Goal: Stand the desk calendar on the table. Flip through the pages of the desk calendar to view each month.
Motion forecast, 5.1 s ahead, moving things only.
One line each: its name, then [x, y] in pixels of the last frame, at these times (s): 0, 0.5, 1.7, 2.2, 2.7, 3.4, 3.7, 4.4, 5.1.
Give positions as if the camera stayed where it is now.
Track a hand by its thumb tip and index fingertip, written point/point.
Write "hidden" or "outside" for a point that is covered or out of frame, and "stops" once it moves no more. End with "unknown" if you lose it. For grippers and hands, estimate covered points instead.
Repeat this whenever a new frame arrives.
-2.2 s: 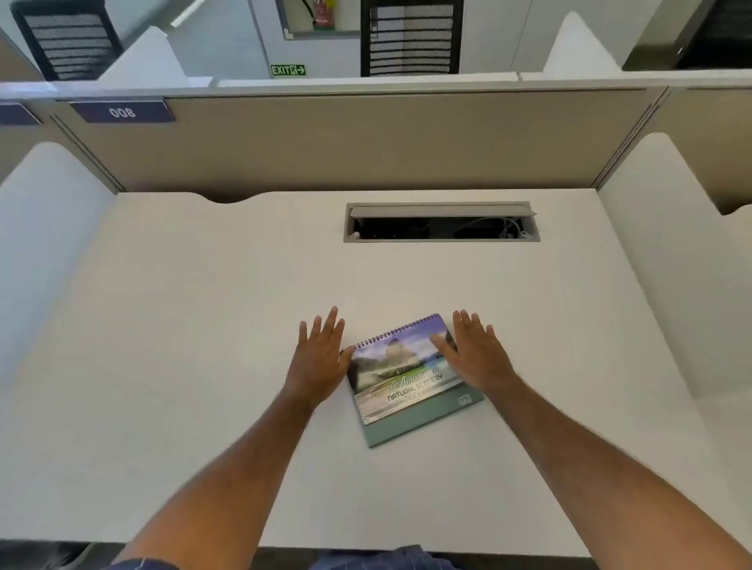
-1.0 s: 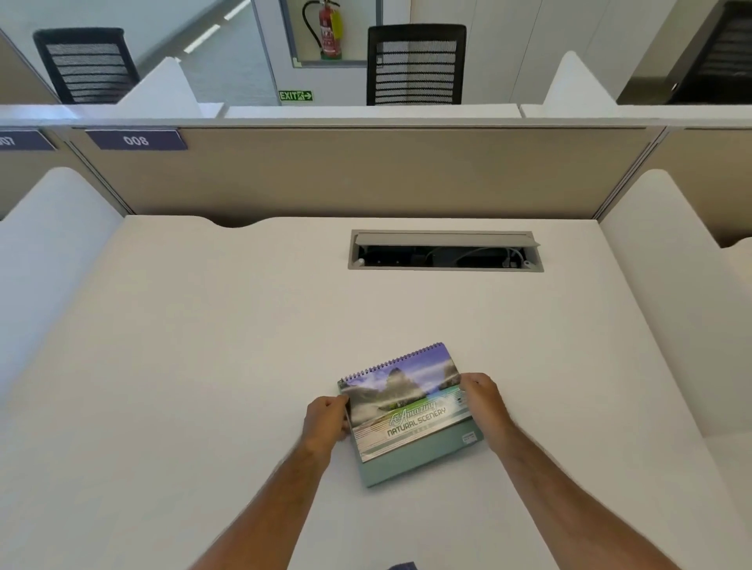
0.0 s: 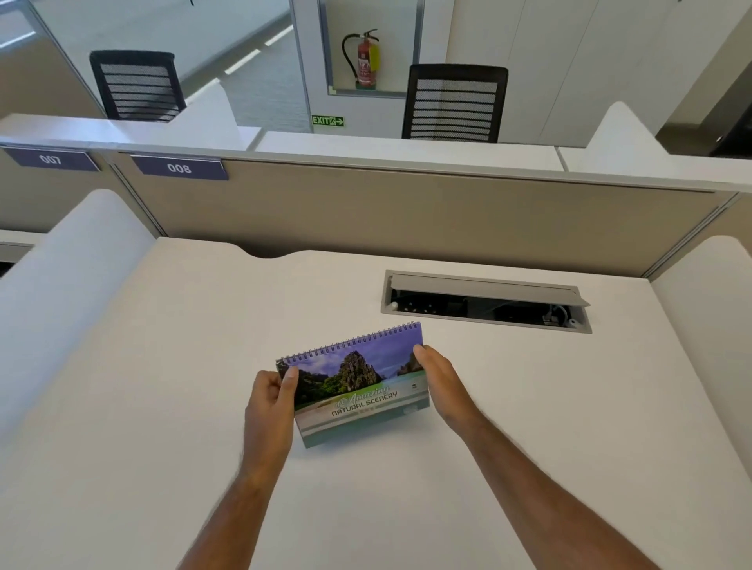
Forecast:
spiral-bound desk calendar: [356, 384] [325, 329] [323, 325] [324, 329] [326, 336] [324, 319] [322, 322] [324, 330] [326, 336]
left hand: [291, 366]/[292, 386] [269, 337]/[260, 342] [285, 369]/[273, 356] [282, 363]/[278, 368] [272, 370]/[284, 360] [219, 300]/[251, 294] [243, 329]/[248, 330] [280, 362]/[280, 368] [264, 351]/[283, 345]
right hand: [415, 347]/[399, 359] [378, 296]/[365, 300] [376, 299]/[360, 305] [380, 299]/[361, 303] [391, 288]/[359, 305] [398, 287]/[363, 300] [396, 294]/[367, 305] [395, 298]/[369, 306] [397, 291]/[364, 312]

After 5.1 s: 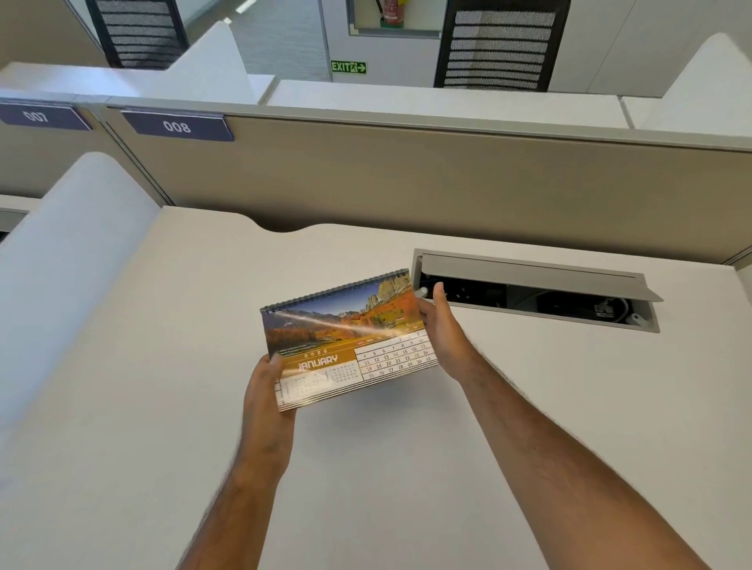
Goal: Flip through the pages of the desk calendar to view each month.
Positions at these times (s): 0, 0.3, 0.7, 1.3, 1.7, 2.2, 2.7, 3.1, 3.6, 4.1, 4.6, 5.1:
spiral-bound desk calendar: [348, 336] [341, 317] [344, 316] [343, 316] [343, 323] [344, 333] [343, 318] [343, 316] [343, 316] [343, 325] stops
left hand: [276, 356]/[297, 347] [225, 314]/[276, 303] [244, 297]/[273, 287] [297, 361]/[282, 337] [292, 359]/[293, 363] [279, 367]/[285, 364] [234, 319]/[275, 306] [225, 308]/[262, 297] [280, 350]/[265, 333] [289, 355]/[287, 356] [286, 357]/[285, 355] [244, 335]/[273, 323]

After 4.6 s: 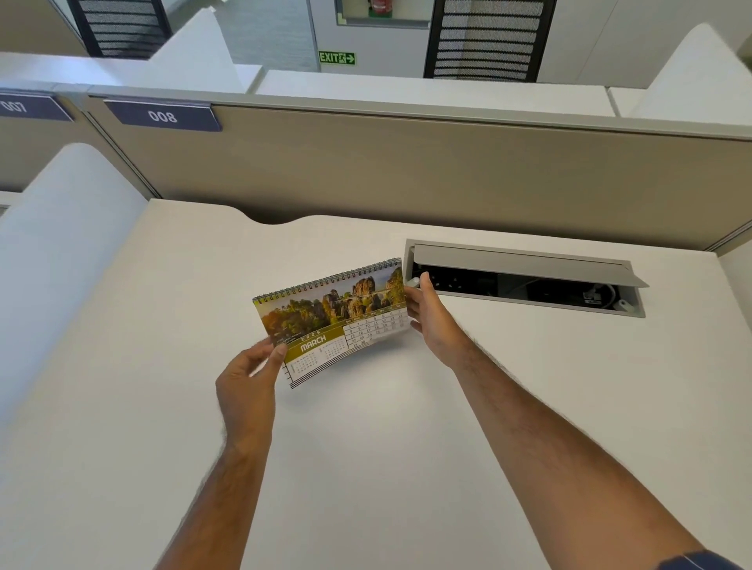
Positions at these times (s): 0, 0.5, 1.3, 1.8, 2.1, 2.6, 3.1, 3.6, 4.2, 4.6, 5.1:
left hand: [280, 348]/[279, 345] [237, 324]/[266, 312] [255, 321]/[252, 322] [301, 354]/[284, 340] [295, 354]/[290, 357] [287, 359]/[286, 346] [237, 308]/[269, 297] [241, 291]/[264, 283] [288, 345]/[269, 328] [286, 340]/[283, 345] [255, 334]/[290, 330]

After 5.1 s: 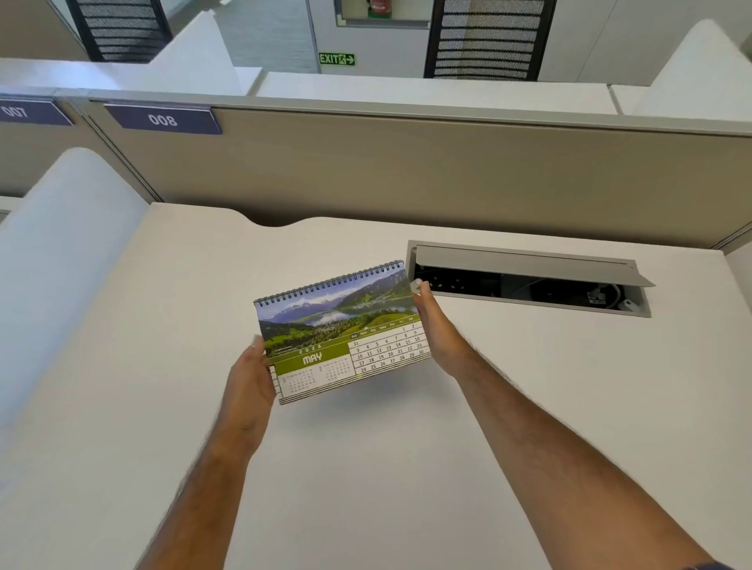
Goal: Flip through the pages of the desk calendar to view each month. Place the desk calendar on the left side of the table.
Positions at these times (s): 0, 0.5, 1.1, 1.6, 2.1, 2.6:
spiral-bound desk calendar: [343, 331] [340, 310] stops
left hand: [257, 338]/[292, 333] [217, 296]/[271, 288] [222, 303]/[264, 286] [329, 393]/[318, 372] [398, 476]/[369, 420] [438, 522]/[405, 448]
right hand: [418, 285]/[385, 296] [421, 284]/[393, 290] [423, 291]/[403, 290] [420, 374]/[427, 356] [474, 480]/[483, 428] [498, 510]/[514, 458]

